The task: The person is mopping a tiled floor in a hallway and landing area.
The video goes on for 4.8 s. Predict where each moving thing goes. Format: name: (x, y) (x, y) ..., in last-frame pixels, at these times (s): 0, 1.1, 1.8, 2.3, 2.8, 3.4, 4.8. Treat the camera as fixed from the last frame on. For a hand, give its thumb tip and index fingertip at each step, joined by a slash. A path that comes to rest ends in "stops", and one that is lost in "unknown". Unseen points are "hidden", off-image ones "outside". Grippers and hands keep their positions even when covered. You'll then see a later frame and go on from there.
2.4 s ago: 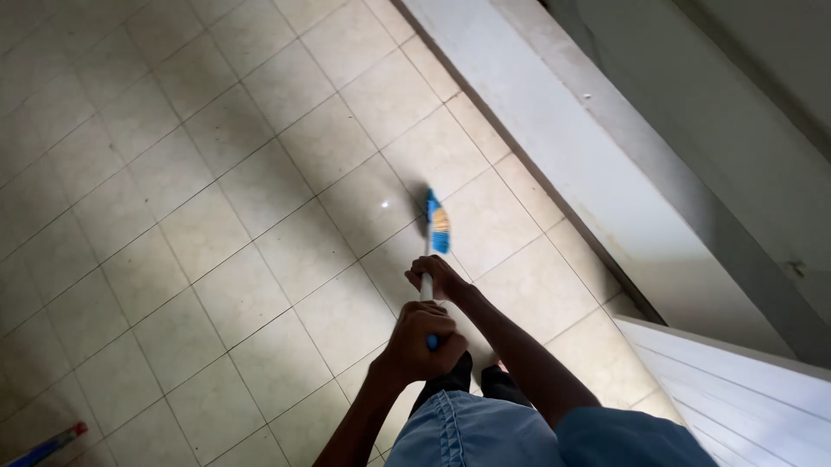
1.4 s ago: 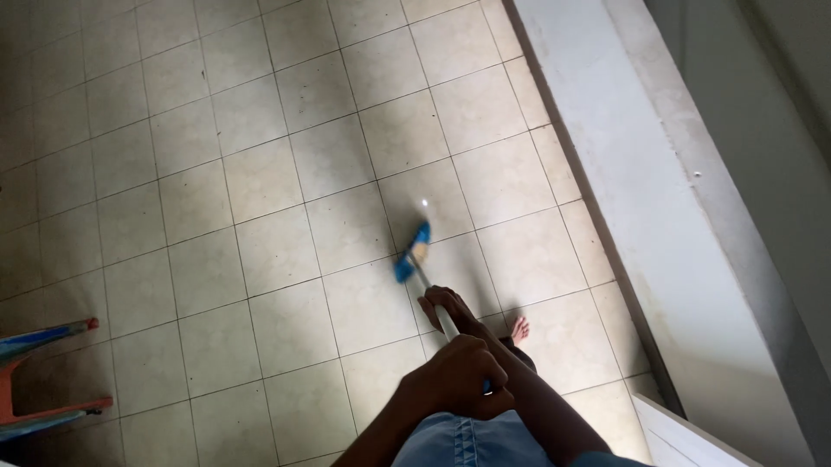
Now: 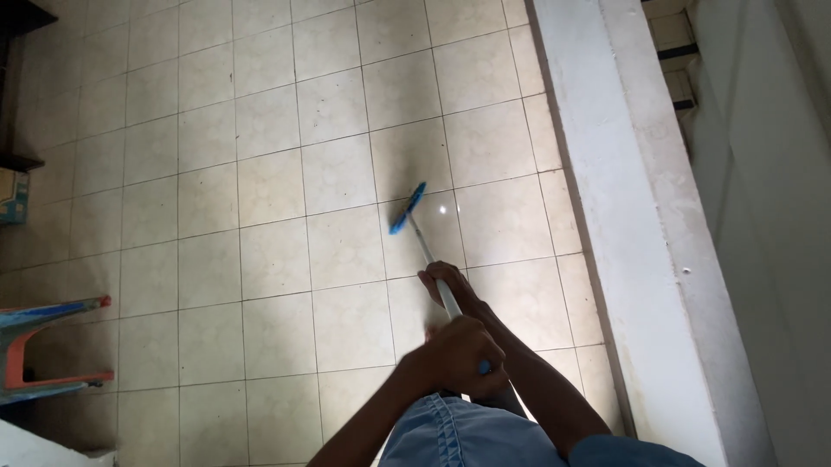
blue broom with white handle: (428, 257) (383, 163) (447, 163) (429, 82) (450, 91) (453, 32) outside
left hand: (501, 379)/(493, 376) (438, 240)/(422, 249) (401, 184)/(380, 191) (435, 84)/(409, 90) (462, 96)/(436, 104) (480, 2)/(457, 8) outside
right hand: (420, 275)/(433, 279) (384, 197)/(389, 190) (429, 194)/(437, 197) (416, 124)/(433, 132) (435, 134)/(447, 141) (445, 83)/(458, 90) (437, 29)/(448, 34)

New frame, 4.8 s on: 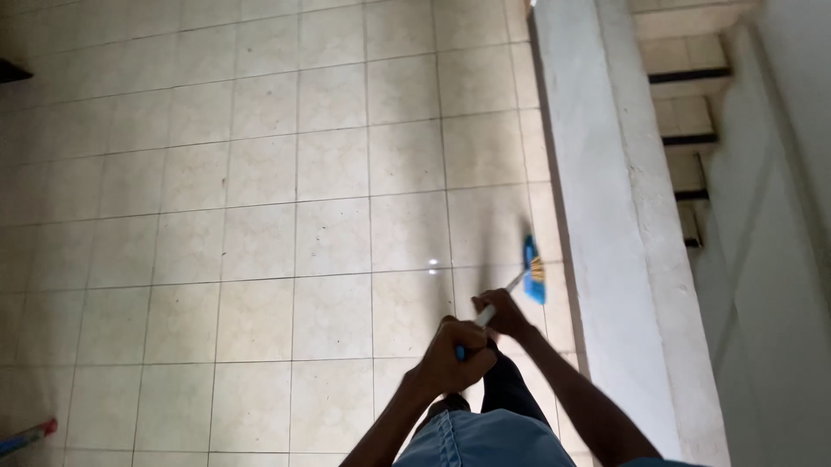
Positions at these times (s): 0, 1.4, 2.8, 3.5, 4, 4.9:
blue broom with white handle: (504, 294) (448, 208) (441, 88) (421, 91) (514, 31) outside
left hand: (489, 354)/(461, 363) (551, 267)/(542, 278) (469, 93)/(446, 109) (491, 97)/(484, 108) outside outside
right hand: (474, 309)/(485, 314) (434, 230)/(441, 235) (430, 122)/(439, 121) (413, 131)/(422, 130) (478, 83)/(481, 83) (462, 46)/(473, 55)

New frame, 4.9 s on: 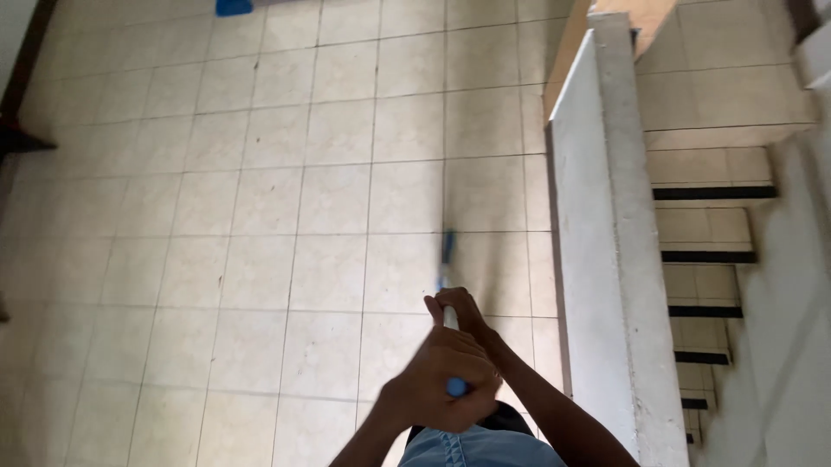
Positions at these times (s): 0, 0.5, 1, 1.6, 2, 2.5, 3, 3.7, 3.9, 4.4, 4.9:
blue broom with white handle: (447, 298) (454, 244) (393, 219) (418, 203) (372, 157) (496, 129) (399, 106) (451, 62) (392, 61) outside (428, 28)
left hand: (489, 384)/(455, 390) (433, 300)/(408, 307) (395, 257)/(370, 264) (403, 229)/(377, 239) (430, 191)/(414, 199) (458, 127)/(435, 133) (465, 119)/(447, 127) (432, 56)/(411, 63) (415, 49)/(397, 56) outside (431, 1)/(410, 12)
right hand: (427, 309)/(441, 315) (431, 263)/(447, 272) (385, 238)/(402, 247) (409, 225)/(419, 231) (372, 189)/(383, 190) (467, 171)/(474, 172) (394, 142)/(406, 148) (439, 109)/(449, 113) (386, 105)/(398, 110) (405, 55)/(419, 59) (422, 81)/(430, 79)

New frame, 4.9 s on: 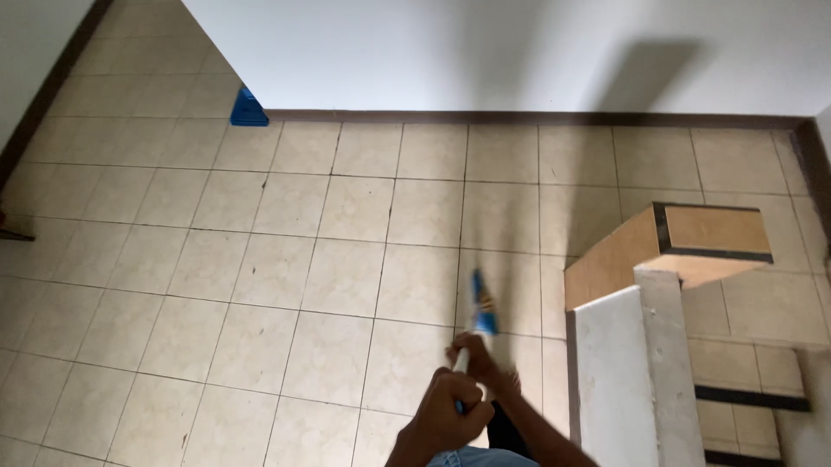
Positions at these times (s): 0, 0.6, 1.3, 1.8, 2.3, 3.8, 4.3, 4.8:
blue broom with white handle: (469, 340) (531, 281) (489, 231) (538, 199) (431, 184) (559, 102) (634, 145) (533, 88)
left hand: (486, 401)/(459, 412) (578, 312)/(559, 332) (570, 243)/(549, 248) (525, 165)/(504, 177) (507, 197)/(491, 205) (645, 108)/(624, 113) (617, 118)/(613, 114) (591, 88)/(578, 91)
right hand: (450, 351)/(460, 353) (500, 299)/(504, 298) (497, 248)/(492, 245) (514, 214)/(521, 218) (429, 211)/(431, 204) (578, 126)/(564, 125) (592, 170)/(597, 171) (541, 124)/(547, 122)

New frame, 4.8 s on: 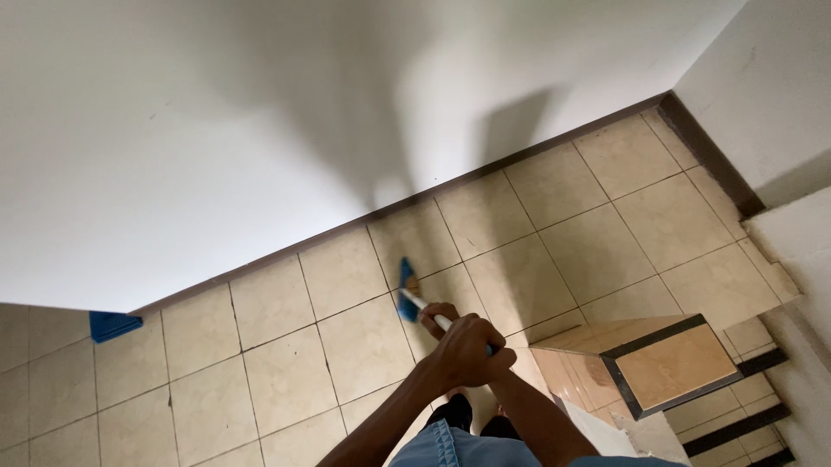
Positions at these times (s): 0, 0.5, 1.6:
blue broom with white handle: (428, 311) (559, 270) (675, 236)
left hand: (502, 355)/(490, 364) (593, 314)/(575, 317) (741, 276)/(719, 274)
right hand: (453, 312)/(458, 305) (527, 289)/(533, 287) (622, 255)/(631, 250)

